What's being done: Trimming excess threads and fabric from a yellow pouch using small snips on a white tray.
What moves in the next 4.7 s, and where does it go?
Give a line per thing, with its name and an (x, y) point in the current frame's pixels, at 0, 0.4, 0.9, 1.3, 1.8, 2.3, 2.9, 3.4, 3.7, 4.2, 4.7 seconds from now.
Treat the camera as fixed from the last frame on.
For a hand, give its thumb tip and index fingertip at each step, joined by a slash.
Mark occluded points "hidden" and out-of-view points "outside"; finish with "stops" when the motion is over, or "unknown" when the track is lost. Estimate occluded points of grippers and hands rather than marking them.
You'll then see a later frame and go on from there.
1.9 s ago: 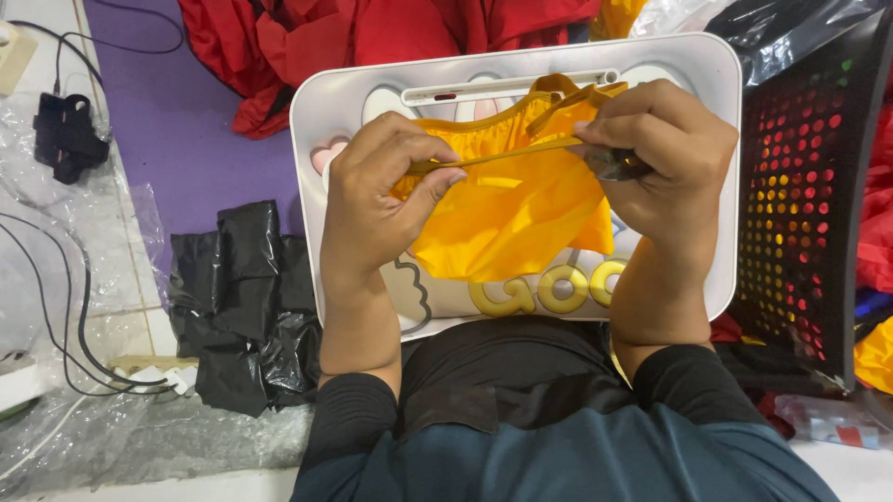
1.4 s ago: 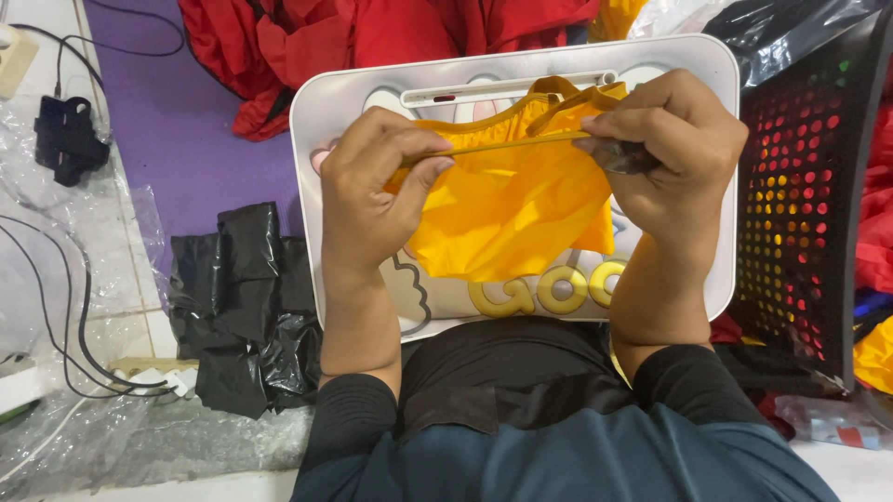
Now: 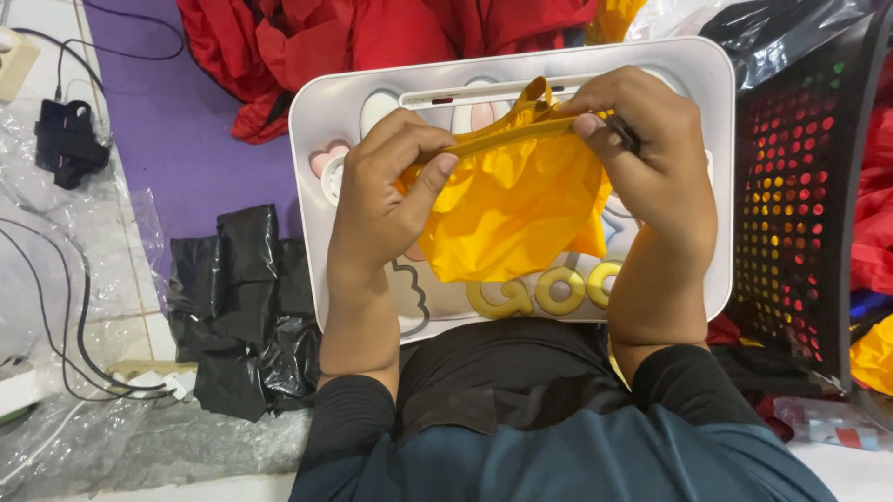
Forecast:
yellow fabric pouch: (511, 191) (518, 192) (511, 196) (503, 198) (486, 216) (501, 205) (476, 205) (492, 204) (472, 204) (502, 196) (502, 205)
small black thread snips: (624, 134) (615, 211) (602, 202) (574, 201) (583, 219) (614, 181) (545, 191) (606, 179) (601, 161) (621, 172) (586, 179)
left hand: (454, 154)/(459, 153) (471, 170)/(476, 164) (459, 211)/(454, 215) (453, 211)/(474, 202) (409, 238)/(401, 239) (474, 195)/(463, 184) (415, 174)/(409, 163) (451, 193)/(454, 171) (389, 195)/(387, 169) (474, 217)/(478, 201) (478, 183)/(466, 186)
right hand: (581, 112)/(565, 109) (568, 176)/(556, 173) (544, 177)/(547, 176) (529, 175)/(535, 180) (532, 205)/(530, 191) (565, 160)/(559, 153) (522, 184)/(503, 168) (553, 158)/(548, 140) (586, 142)/(550, 133) (570, 155)/(550, 148) (525, 187)/(523, 168)

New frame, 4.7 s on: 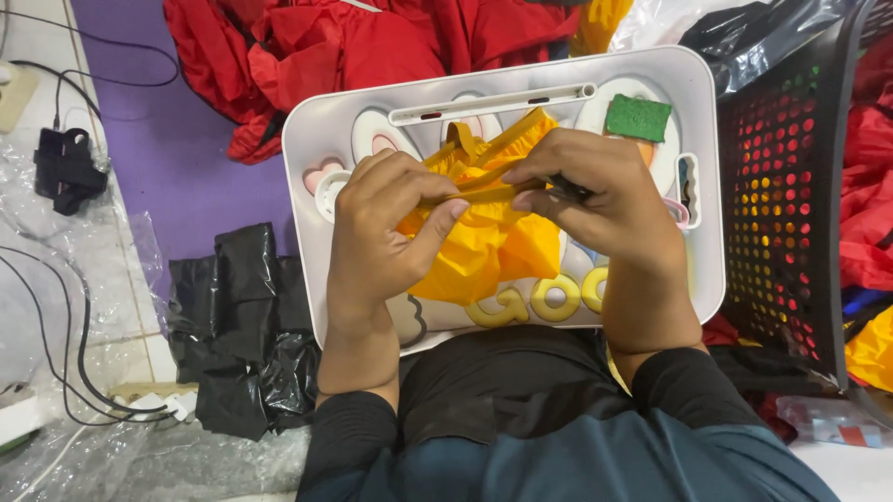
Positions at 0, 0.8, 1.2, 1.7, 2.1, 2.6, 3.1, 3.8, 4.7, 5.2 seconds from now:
small black thread snips: (569, 188) (628, 181) (641, 186) (661, 140) (609, 155) (539, 215) (569, 189) (607, 158) (599, 152) (567, 183)
left hand: (463, 196)/(452, 199) (432, 175)/(431, 175) (419, 178)/(420, 186) (406, 202)/(415, 212) (438, 192)/(436, 202) (483, 211)/(486, 202) (478, 201)/(487, 193) (443, 183)/(445, 205) (442, 190)/(445, 189) (445, 200)/(470, 173)
right hand: (511, 198)/(507, 179) (578, 128)/(591, 142) (602, 143)/(605, 140) (606, 126)/(610, 138) (558, 136)/(570, 150) (489, 221)/(494, 192) (524, 168)/(525, 166) (561, 155)/(565, 169) (562, 136)/(552, 135) (516, 172)/(516, 178)

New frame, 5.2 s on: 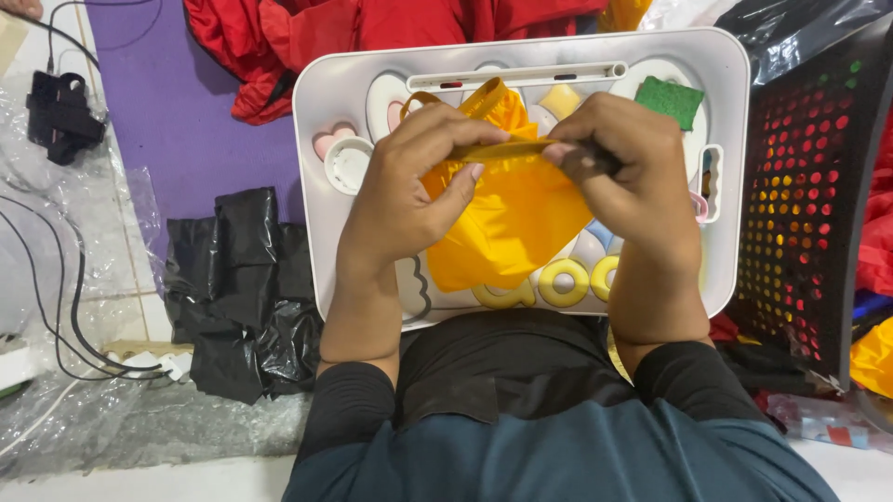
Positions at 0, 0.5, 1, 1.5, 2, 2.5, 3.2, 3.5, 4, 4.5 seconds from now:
yellow fabric pouch: (502, 195) (507, 196) (491, 203) (500, 205) (499, 195) (498, 208) (519, 198) (516, 200) (519, 204) (525, 205)
small black thread snips: (603, 158) (650, 133) (660, 143) (703, 112) (663, 130) (638, 202) (644, 229) (655, 238) (654, 202) (670, 161)
left hand: (473, 167)/(503, 138) (480, 154)/(477, 152) (455, 158)/(425, 169) (435, 140)/(434, 160) (451, 155)/(435, 152) (446, 181)/(458, 181) (458, 205)/(451, 211) (457, 211)/(434, 213) (472, 231)/(457, 219) (456, 211)/(447, 194)
right hand: (550, 142)/(548, 149) (598, 118)/(599, 137) (605, 125)/(606, 144) (651, 119)/(651, 128) (628, 112)/(628, 136) (588, 171)/(596, 156) (606, 184)/(612, 185) (614, 187)/(625, 195) (610, 185)/(611, 174) (633, 157)/(636, 168)

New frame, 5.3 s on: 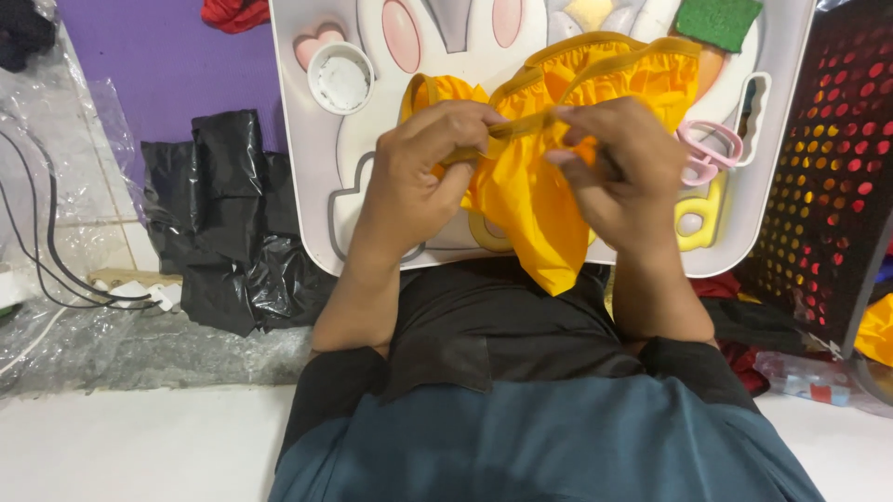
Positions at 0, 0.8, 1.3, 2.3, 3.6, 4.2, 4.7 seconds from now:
small black thread snips: (608, 165) (578, 153) (575, 153) (576, 150) (539, 162) (557, 159) (534, 165)
left hand: (465, 152)/(484, 150) (515, 160)/(515, 137) (515, 149)/(510, 139) (502, 155)/(500, 145) (512, 169)/(506, 159) stops
right hand: (549, 146)/(558, 120) (540, 135)/(559, 138) (544, 135)/(563, 141) (560, 166)/(569, 120) (534, 177)/(538, 143) (557, 177)/(559, 139) (532, 178)/(536, 146)

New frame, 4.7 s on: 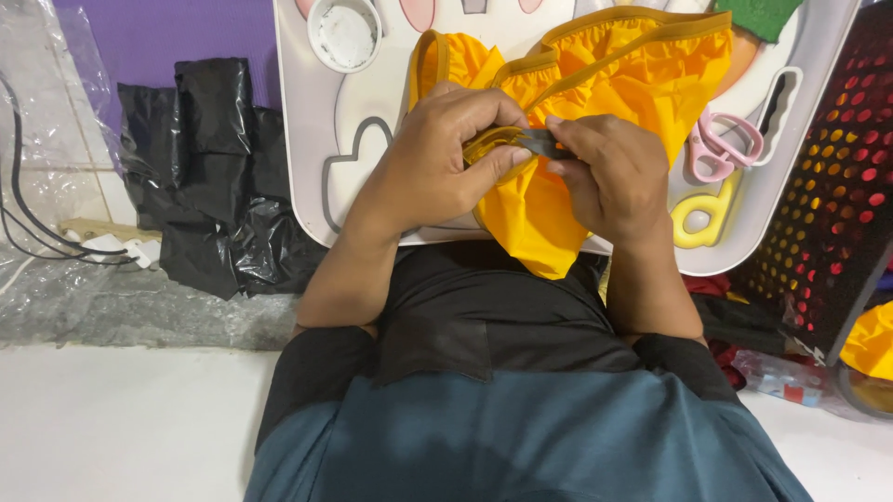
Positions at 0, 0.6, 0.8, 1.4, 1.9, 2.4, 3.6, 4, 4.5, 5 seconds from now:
small black thread snips: (553, 145) (549, 141) (550, 142) (542, 142) (544, 143) (543, 142) (554, 143) (554, 145) (547, 144) (627, 127)
left hand: (528, 150)/(522, 139) (528, 151)/(521, 142) (528, 152)/(521, 140) (518, 149)/(512, 140) (516, 151)/(512, 137) (515, 151)/(511, 134) (525, 152)/(515, 138) (525, 157)/(513, 140) (524, 153)/(511, 139) (524, 149)/(508, 120)
right hand: (549, 160)/(557, 124) (549, 159)/(555, 120) (551, 155)/(555, 124) (542, 157)/(545, 120) (547, 157)/(550, 121) (544, 158)/(546, 121) (550, 159)/(561, 123) (553, 158)/(562, 124) (544, 160)/(553, 123) (612, 142)/(630, 103)

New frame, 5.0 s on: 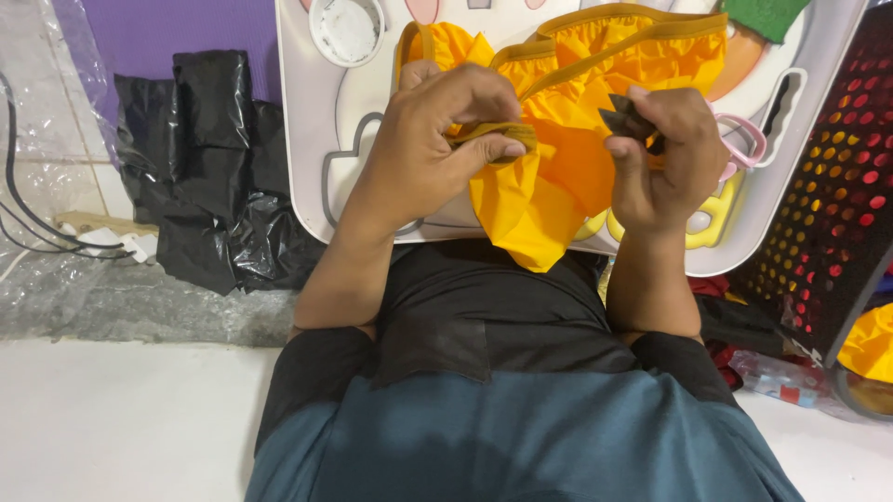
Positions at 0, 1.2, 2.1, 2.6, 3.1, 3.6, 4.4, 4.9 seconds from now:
yellow fabric pouch: (555, 112) (580, 104) (576, 98) (570, 100) (569, 96) (561, 98) (554, 103) (553, 102)
small black thread snips: (632, 125) (603, 159) (606, 150) (599, 134) (559, 137) (557, 142) (555, 153) (569, 147)
left hand: (528, 146)/(513, 116) (548, 159)/(543, 142) (548, 144)/(540, 134) (532, 137)/(523, 116) (532, 143)/(519, 121) (518, 139)/(490, 115) (507, 152)/(492, 128) (524, 155)/(491, 133)
right hand: (617, 140)/(636, 100) (570, 149)/(566, 150) (551, 137)/(573, 143) (565, 153)/(594, 117) (553, 160)/(565, 117) (554, 165)/(566, 121) (562, 171)/(565, 129) (570, 165)/(570, 126)

